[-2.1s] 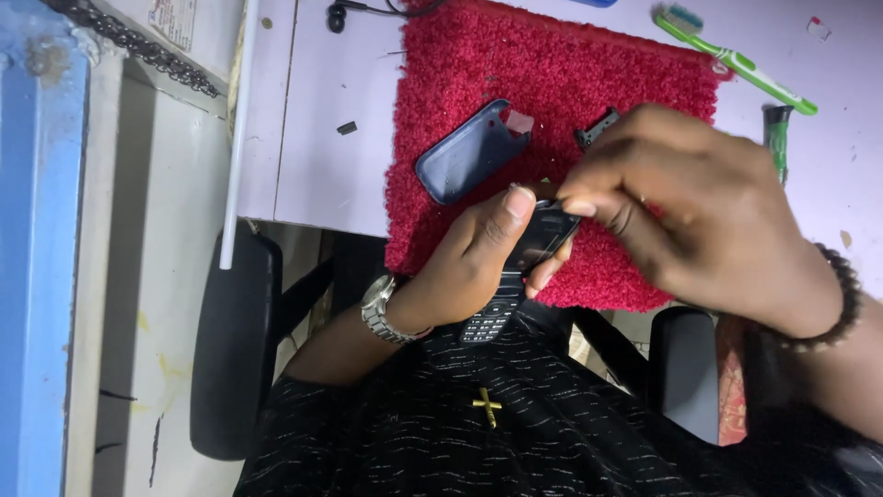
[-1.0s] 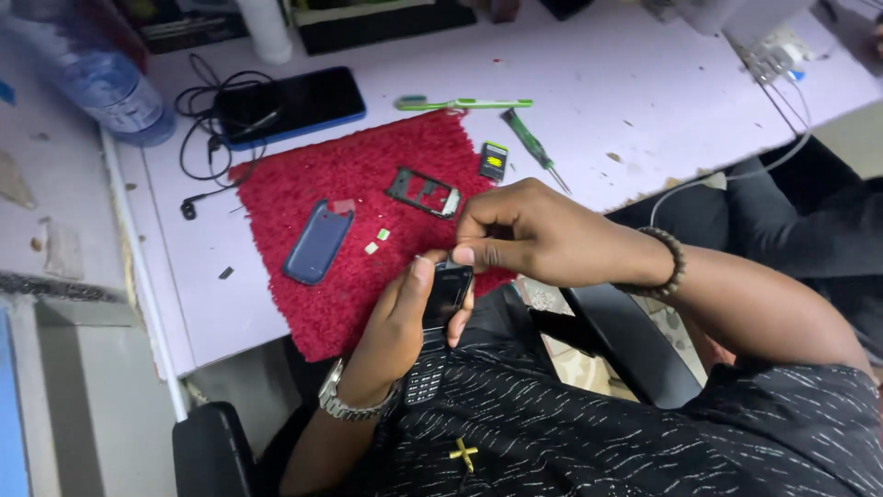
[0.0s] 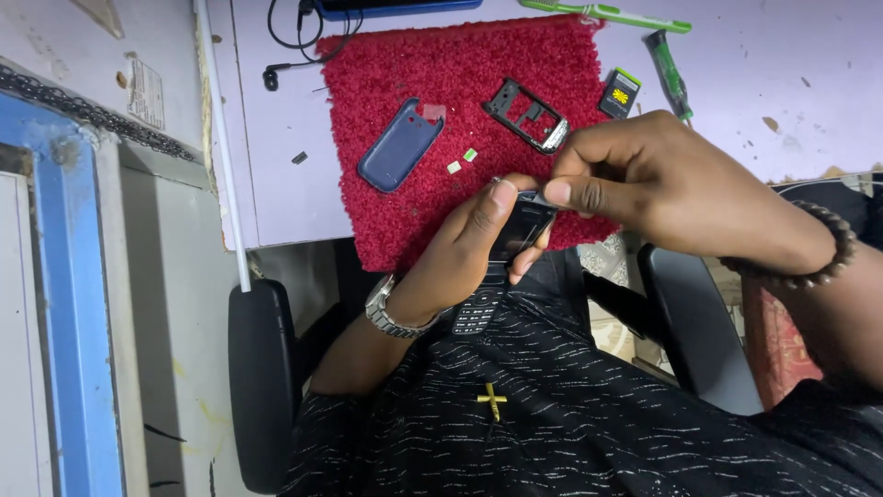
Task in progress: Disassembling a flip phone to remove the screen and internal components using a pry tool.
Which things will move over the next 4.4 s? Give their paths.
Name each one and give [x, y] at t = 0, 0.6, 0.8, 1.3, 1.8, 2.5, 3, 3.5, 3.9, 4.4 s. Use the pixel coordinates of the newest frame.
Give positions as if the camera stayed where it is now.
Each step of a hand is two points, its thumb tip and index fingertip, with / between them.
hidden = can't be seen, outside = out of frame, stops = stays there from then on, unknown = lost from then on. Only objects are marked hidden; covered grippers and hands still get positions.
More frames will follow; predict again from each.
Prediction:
black flip phone: [502, 260] [498, 251] [490, 247] [483, 243] [481, 243] [485, 243] [487, 246] [481, 250] [493, 247] [487, 241]
metal pry blade: [538, 197] [543, 189] [541, 207] [529, 173] [517, 170] [524, 171] [518, 177] hidden hidden hidden
left hand: [509, 188]/[554, 198] [503, 184]/[547, 205] [485, 174]/[541, 186] [470, 167]/[533, 182] [476, 169]/[536, 187] [481, 170]/[543, 181] [487, 178]/[534, 210] [488, 179]/[527, 224] [497, 203]/[551, 222] [495, 197]/[541, 206]
right hand: [543, 190]/[566, 220] [562, 193]/[597, 206] [553, 211]/[566, 223] [548, 182]/[558, 181] [538, 176]/[546, 169] [560, 164]/[543, 176] [540, 183]/[559, 190] [564, 182]/[554, 198] [558, 199]/[547, 204] [547, 184]/[544, 199]

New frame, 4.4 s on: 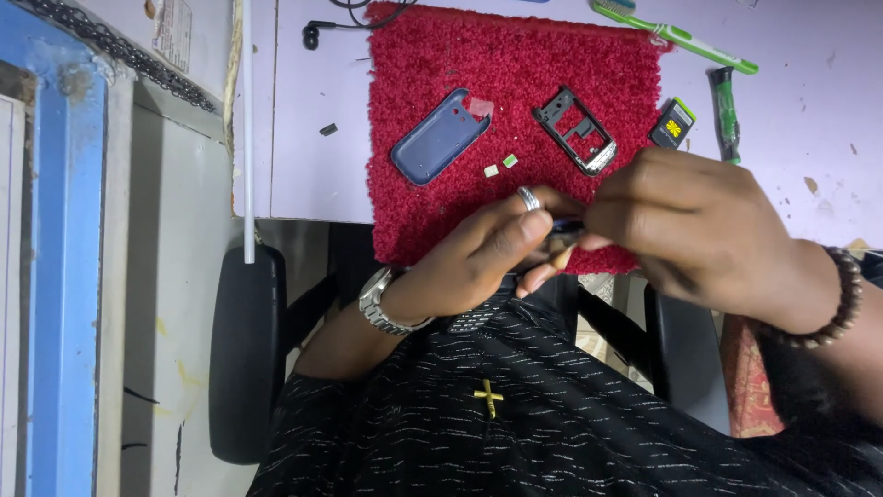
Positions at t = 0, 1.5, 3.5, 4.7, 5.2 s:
black flip phone: [524, 262] [504, 263] [491, 227] [482, 228] [479, 224]
metal pry blade: hidden [566, 219] [747, 102] stops
green screwdriver: [727, 119] [727, 119] hidden [577, 273] [564, 282]
left hand: [547, 221]/[586, 235] [514, 180]/[569, 192] [493, 235]/[504, 169] [463, 235]/[510, 177] [458, 229]/[510, 174]
right hand: [601, 214]/[593, 229] [580, 217]/[583, 228] unknown

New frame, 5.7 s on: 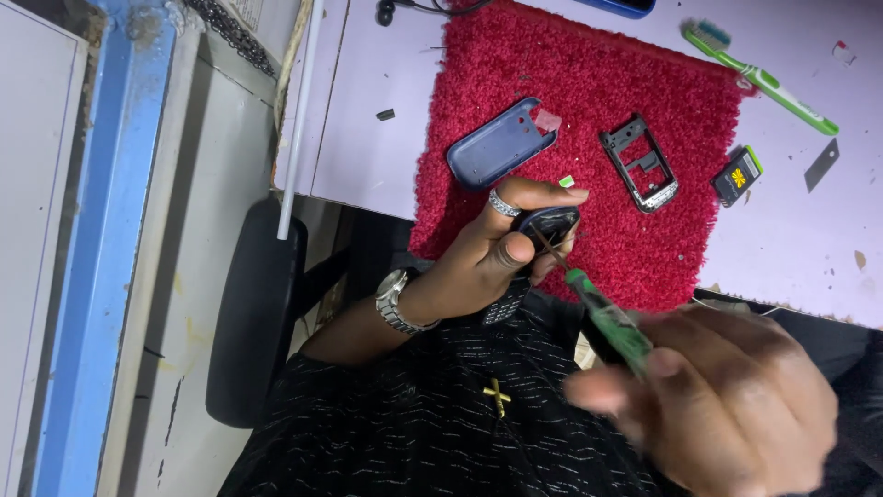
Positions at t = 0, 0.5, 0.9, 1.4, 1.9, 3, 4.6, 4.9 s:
black flip phone: [538, 251] [538, 252] [541, 251] [542, 249] [558, 244] [582, 250] [549, 270] [550, 254]
green screwdriver: [607, 318] [607, 320] [622, 314] [701, 329] [682, 262] [678, 274] [735, 339] [667, 335]
blue rounded phone lid cover: hidden hidden hidden hidden [555, 238] [580, 245] hidden hidden
left hand: [518, 248]/[579, 199] [520, 250]/[581, 202] [524, 253]/[582, 205] [525, 252]/[583, 204] [583, 314]/[555, 180] [613, 309]/[565, 189] [541, 258]/[593, 212] [549, 286]/[570, 197]
right hand: [580, 373]/[657, 366] [615, 374]/[671, 377] [642, 349]/[690, 368] [724, 363]/[711, 339] [591, 272]/[597, 258] [612, 277]/[615, 276] [751, 326]/[722, 322] [748, 423]/[680, 336]

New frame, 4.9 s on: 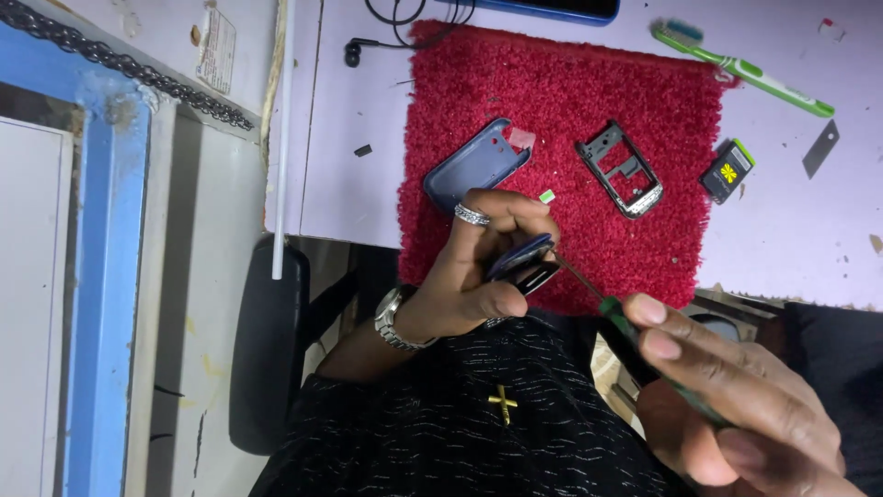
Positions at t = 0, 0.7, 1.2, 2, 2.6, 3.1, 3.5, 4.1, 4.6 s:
black flip phone: [519, 271] [516, 266] [515, 263] [497, 282] [520, 323] [551, 339] [536, 314] [525, 295] [534, 293]
metal pry blade: [820, 148] [820, 148] [820, 148] [820, 148] hidden hidden hidden [787, 288] [574, 286]
green screwdriver: [642, 345] [656, 342] [693, 151] [673, 139] stops
left hand: [517, 304]/[536, 211] [514, 303]/[537, 212] [512, 282]/[544, 211] [490, 263]/[555, 226] [512, 324]/[561, 288] [549, 361]/[587, 301] [541, 335]/[581, 276] [519, 302]/[573, 261] [529, 302]/[577, 264]
right hand: [732, 432]/[661, 343] [694, 387]/[733, 392] [668, 174]/[699, 171] [637, 178]/[646, 152] [831, 153]/[808, 139] unknown

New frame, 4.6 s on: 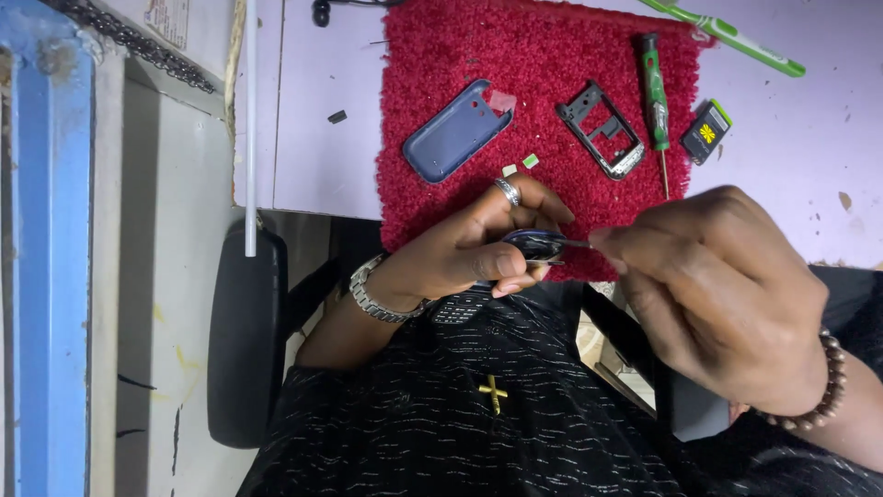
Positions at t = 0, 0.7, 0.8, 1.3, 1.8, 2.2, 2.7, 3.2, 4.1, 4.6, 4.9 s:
black flip phone: [527, 254] [530, 255] [530, 255] [524, 253] [523, 252] [526, 248] [523, 248] [522, 251] [485, 207] [526, 231] [522, 235]
metal pry blade: [568, 243] [561, 241] [560, 240] [555, 236] [550, 231] [546, 228] [549, 234] hidden hidden [581, 77] [581, 77]
blue rounded phone lid cover: hidden hidden hidden hidden hidden hidden hidden hidden [480, 95] [541, 143] [539, 136]
left hand: [524, 261]/[569, 225] [526, 264]/[567, 226] [526, 263]/[566, 226] [518, 258]/[553, 228] [517, 262]/[557, 227] [517, 254]/[554, 217] [518, 250]/[556, 219] [519, 257]/[554, 220] [453, 137]/[496, 60] [526, 203]/[553, 76] [502, 164]/[549, 82]
right hand: [631, 255]/[603, 240] [597, 255]/[578, 228] [602, 259]/[566, 227] [595, 233]/[573, 227] [597, 214]/[568, 210] [581, 227]/[576, 219] [576, 235]/[572, 221] [583, 227]/[546, 231] [571, 115]/[572, 84] [547, 203]/[582, 140] [556, 193]/[587, 162]

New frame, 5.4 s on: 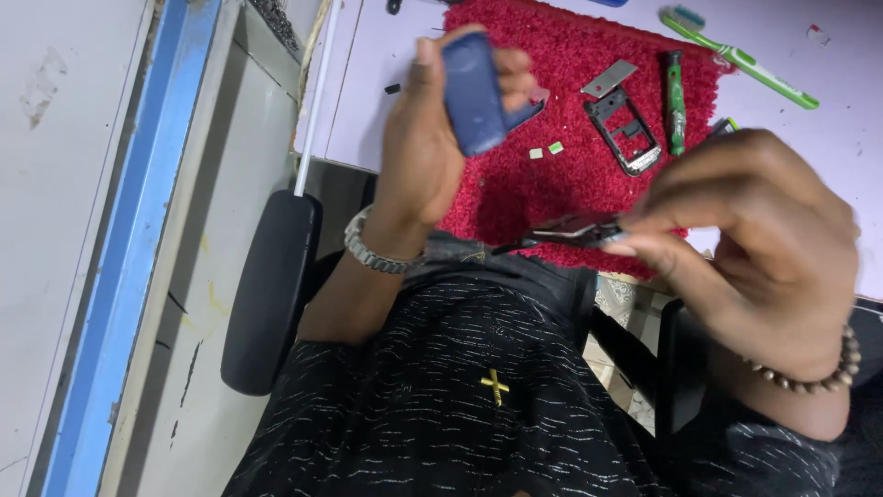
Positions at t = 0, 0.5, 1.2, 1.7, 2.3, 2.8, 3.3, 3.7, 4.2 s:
black flip phone: [566, 232] [597, 195] [646, 234] [610, 259] [561, 172] [551, 163] [551, 163] stops
blue notched battery cover: [524, 110] [482, 85] [462, 91] stops
blue rounded phone lid cover: [473, 94] [437, 51] [399, 69] stops
left hand: [422, 58]/[484, 37] [445, 61]/outside [588, 200]/[614, 156] [611, 278]/[652, 230] [543, 167]/[593, 168] [551, 192]/[575, 149] [547, 203]/[572, 155] [552, 202]/[575, 157] [561, 192]/[574, 156]
right hand: [619, 244]/[636, 227] [703, 204]/[708, 194] [752, 190]/[799, 190] [663, 197]/[675, 198] [640, 146]/[637, 134] [621, 160]/[617, 150] [615, 163]/[612, 153] [615, 161]/[611, 152] [788, 109]/[804, 116]

